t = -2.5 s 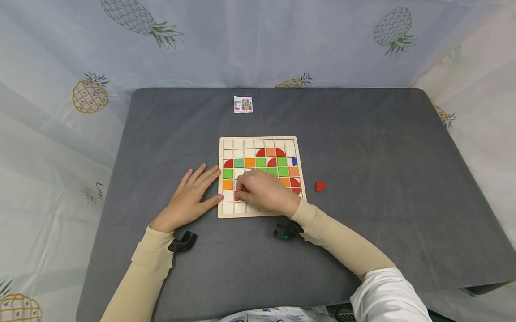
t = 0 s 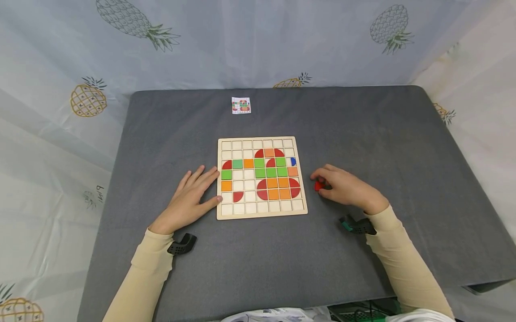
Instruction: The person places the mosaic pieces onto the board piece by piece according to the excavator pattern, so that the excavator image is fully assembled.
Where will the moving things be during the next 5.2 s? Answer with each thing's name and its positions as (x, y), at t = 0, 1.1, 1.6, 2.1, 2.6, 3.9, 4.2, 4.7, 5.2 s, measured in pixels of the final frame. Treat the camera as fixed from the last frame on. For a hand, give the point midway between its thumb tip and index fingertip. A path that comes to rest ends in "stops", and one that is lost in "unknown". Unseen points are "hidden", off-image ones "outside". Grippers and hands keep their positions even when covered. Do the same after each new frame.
red quarter-circle mosaic piece: (319, 186) (289, 166) (249, 168) (235, 174) (223, 191) (226, 196) (227, 195) (226, 194) hidden
right hand: (316, 186) (290, 169) (250, 171) (235, 176) (224, 191) (221, 195) (222, 193) (219, 199) unknown

